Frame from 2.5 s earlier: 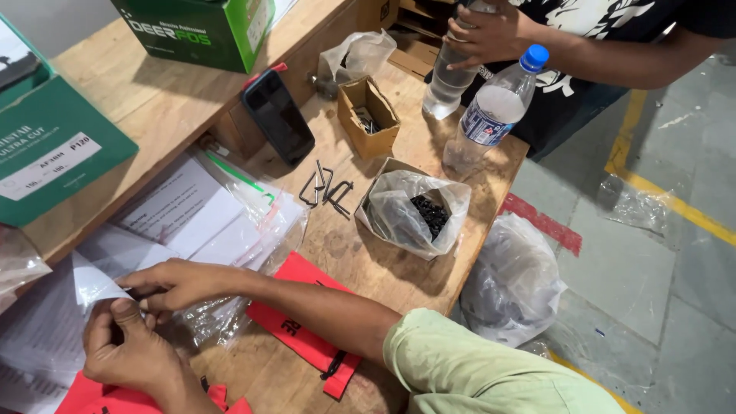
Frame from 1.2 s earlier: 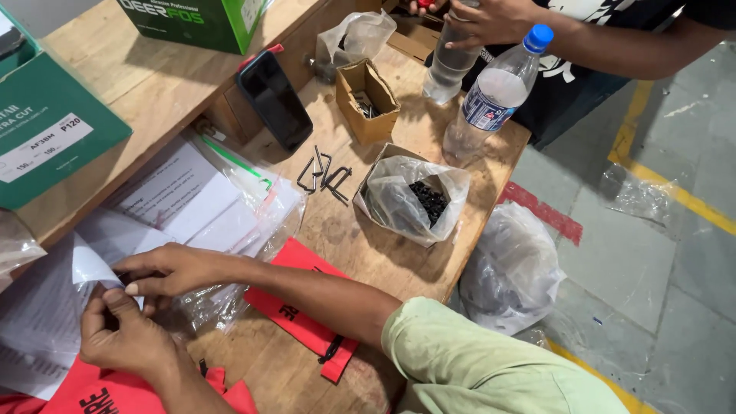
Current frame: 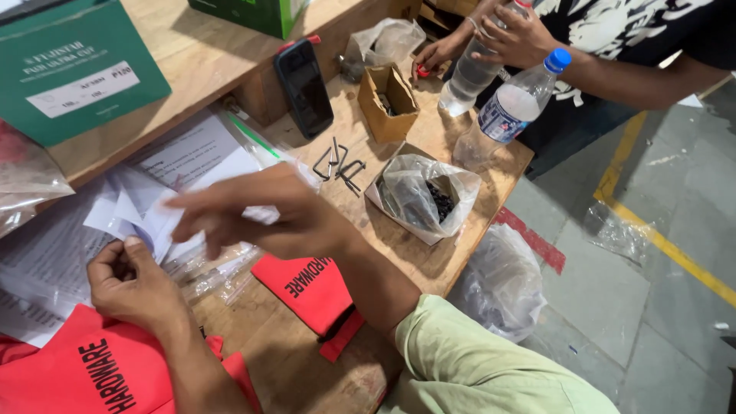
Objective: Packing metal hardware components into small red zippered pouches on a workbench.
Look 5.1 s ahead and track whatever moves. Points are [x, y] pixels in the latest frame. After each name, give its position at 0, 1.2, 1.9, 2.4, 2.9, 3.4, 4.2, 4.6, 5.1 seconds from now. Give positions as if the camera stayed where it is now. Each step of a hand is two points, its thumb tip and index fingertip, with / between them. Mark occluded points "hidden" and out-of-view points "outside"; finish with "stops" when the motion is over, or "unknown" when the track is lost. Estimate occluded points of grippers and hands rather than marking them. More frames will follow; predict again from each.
white printed instruction sheet: [71, 247] [93, 218] [94, 218] [97, 216] [113, 206] [101, 218] [86, 234] [70, 255] [92, 253]
clear plastic sleeve of printed sheets: [81, 241] [112, 215] [113, 214] [113, 210] [128, 201] [113, 217] [101, 218] [74, 249] [89, 258]
left hand: [135, 243]/[131, 247] [140, 239]/[135, 240] [142, 237]/[138, 239] [136, 234]/[130, 239] [142, 233]/[136, 237] [101, 249]/[112, 255] [127, 258]/[127, 252] [145, 247]/[138, 227] [139, 233]/[118, 222]
right hand: [220, 228]/[187, 185] [526, 311]/[718, 294] [488, 291]/[642, 273] [493, 356]/[640, 372] [529, 368]/[639, 387] [387, 313]/[378, 300] [130, 260]/[112, 227] [146, 237]/[127, 209] [147, 238]/[129, 215]

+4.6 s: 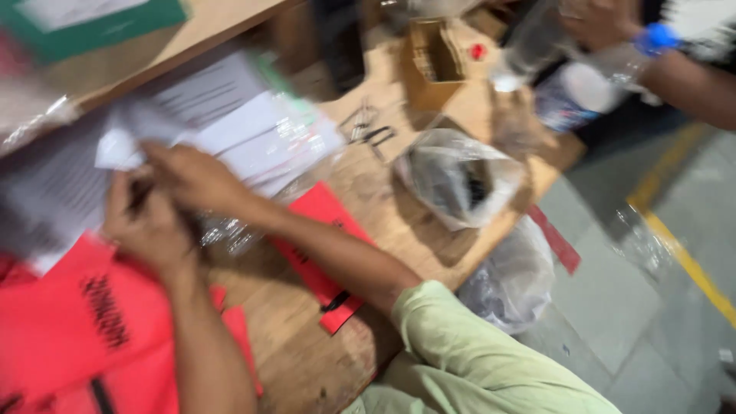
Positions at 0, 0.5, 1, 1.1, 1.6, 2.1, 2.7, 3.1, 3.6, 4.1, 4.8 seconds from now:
white printed instruction sheet: [69, 184] [92, 186] [90, 196] [89, 197] [96, 193] [87, 172] [81, 171] [88, 173] [96, 174] [90, 170] [98, 167]
clear plastic sleeve of printed sheets: [75, 178] [70, 201] [70, 209] [69, 211] [73, 209] [70, 185] [68, 182] [76, 183] [83, 184] [71, 183] [65, 182]
left hand: [151, 189]/[146, 167] [144, 174]/[123, 158] [138, 191]/[122, 158] [137, 188]/[125, 160] [163, 171]/[147, 159] [158, 167]/[143, 158] [151, 168]/[147, 162] [158, 168]/[150, 164] [162, 169]/[154, 165] [150, 170]/[149, 173] [175, 170]/[133, 158]
right hand: [149, 180]/[134, 147] [153, 180]/[138, 153] [165, 179]/[175, 183] [167, 176]/[175, 185] [166, 176]/[165, 174] [171, 172]/[170, 168] [162, 176]/[165, 175] [169, 176]/[169, 172] [171, 178]/[182, 178] [175, 177]/[177, 178] [185, 160]/[189, 167]

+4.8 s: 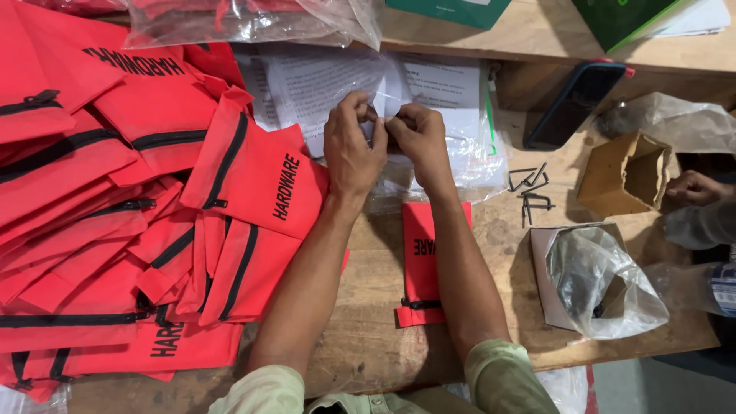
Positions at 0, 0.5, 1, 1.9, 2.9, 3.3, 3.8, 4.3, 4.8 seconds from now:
white printed instruction sheet: [333, 86] [334, 95] [400, 190] [470, 256] [450, 229] [454, 229] [450, 228] [450, 231] [451, 242]
clear plastic sleeve of printed sheets: [328, 86] [314, 85] [316, 93] [359, 136] stops
left hand: [381, 122]/[366, 95] [400, 135]/[404, 114] [495, 306]/[521, 291] [454, 359]/[483, 350] [419, 272]/[436, 259] [421, 277]/[435, 263] [422, 277]/[436, 262] [426, 278]/[436, 266] [436, 292]/[437, 287]
right hand: [388, 117]/[386, 124] [393, 122]/[385, 123] [434, 143]/[425, 137] [515, 288]/[516, 267] [485, 287]/[469, 261] [480, 292]/[462, 262] [480, 289]/[461, 261] [477, 293]/[458, 260] [515, 308]/[508, 274]

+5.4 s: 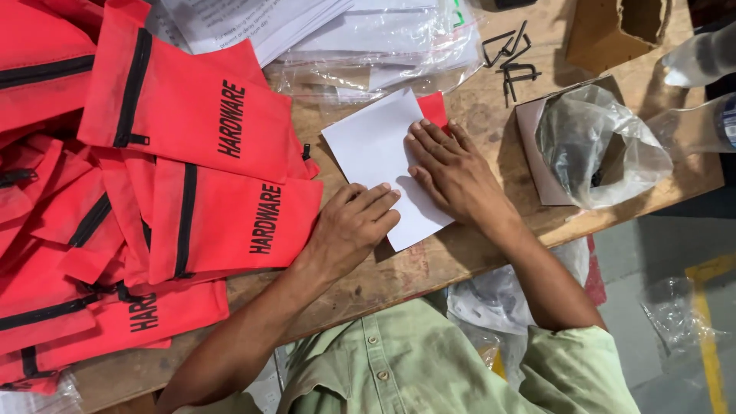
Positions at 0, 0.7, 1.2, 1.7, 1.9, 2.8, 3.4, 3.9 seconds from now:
white printed instruction sheet: [385, 161] [411, 190] [393, 193] [393, 192] [387, 195] [384, 200] [451, 157] [441, 162]
left hand: [385, 218]/[387, 215] [393, 261]/[400, 254] [361, 250]/[375, 238] [354, 240]/[383, 226] [348, 250]/[379, 226] [345, 252]/[363, 239] [348, 190]/[360, 166] [407, 249]/[412, 226]
right hand: [414, 170]/[411, 134] [451, 188]/[446, 170] [465, 284]/[448, 244] [446, 272]/[437, 234] [425, 263]/[429, 228] [405, 186]/[422, 157] [488, 195]/[531, 166] [470, 197]/[503, 170]

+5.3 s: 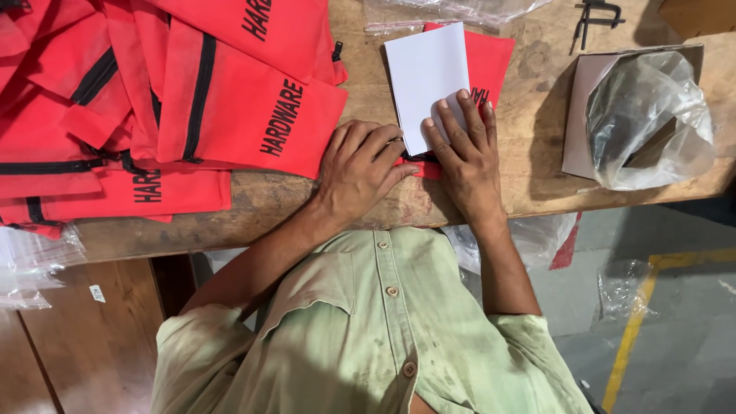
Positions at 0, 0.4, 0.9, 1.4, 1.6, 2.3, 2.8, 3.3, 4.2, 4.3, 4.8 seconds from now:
red zippered HARDWARE pouch: [481, 78] [481, 78] [481, 78] [481, 78] [481, 78] [481, 78] [481, 78] [481, 78] [481, 78] [481, 78] [492, 110]
white printed instruction sheet: [429, 85] [431, 85] [426, 89] [426, 90] [424, 89] [427, 93] [428, 87] [425, 92] [470, 121] [504, 149] [526, 209]
left hand: [412, 173]/[400, 146] [414, 173]/[401, 147] [419, 171]/[418, 136] [423, 166]/[415, 138] [423, 167]/[415, 138] [423, 165]/[415, 138] [423, 163]/[417, 137] [422, 167]/[416, 142] [449, 161]/[442, 158] [472, 179]/[468, 167] [462, 147]/[459, 141]
right hand: [434, 146]/[426, 121] [435, 149]/[427, 122] [460, 148]/[479, 101] [469, 184]/[468, 155] [450, 156]/[463, 131] [469, 171]/[477, 142] [436, 141]/[461, 104] [440, 98]/[463, 62] [495, 193]/[490, 172] [505, 190]/[494, 181] [529, 243]/[521, 238]

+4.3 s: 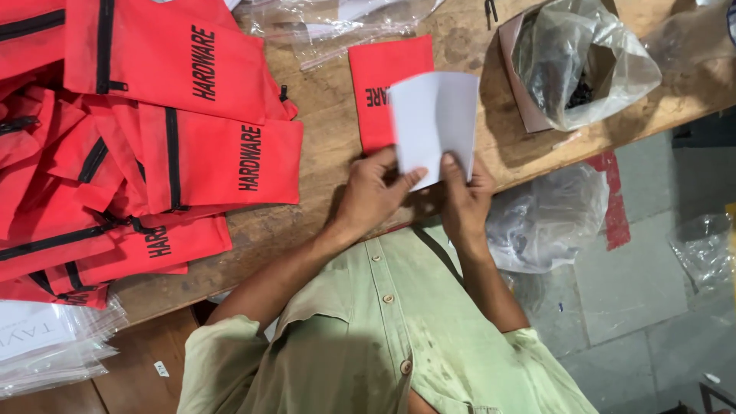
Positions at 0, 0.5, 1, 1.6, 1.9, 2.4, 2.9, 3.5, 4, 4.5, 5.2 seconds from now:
red zippered HARDWARE pouch: [385, 90] [405, 94] [389, 102] [385, 81] [379, 71] [393, 72] [395, 62] [389, 69] [393, 92] [380, 91] [378, 93]
white printed instruction sheet: [435, 124] [480, 174] [442, 162] [424, 163] [416, 156] [416, 166] [433, 145] [432, 133] hidden hidden hidden
left hand: [410, 158]/[408, 150] [401, 135]/[397, 131] [419, 139]/[411, 136] [414, 120]/[414, 105] [408, 111]/[408, 99] [405, 139]/[412, 121] [399, 128]/[403, 109] [407, 133]/[400, 127] [419, 147]/[414, 136] [396, 129]/[389, 124] [398, 131]/[389, 126]
right hand: [450, 162]/[442, 157] [493, 204]/[487, 202] [464, 190]/[458, 171] [446, 183]/[438, 162] [432, 180]/[431, 157] [425, 170]/[428, 156] [456, 162]/[463, 154] [431, 152]/[429, 145] [425, 147]/[424, 155] [479, 57]/[484, 49] [514, 22]/[518, 1]

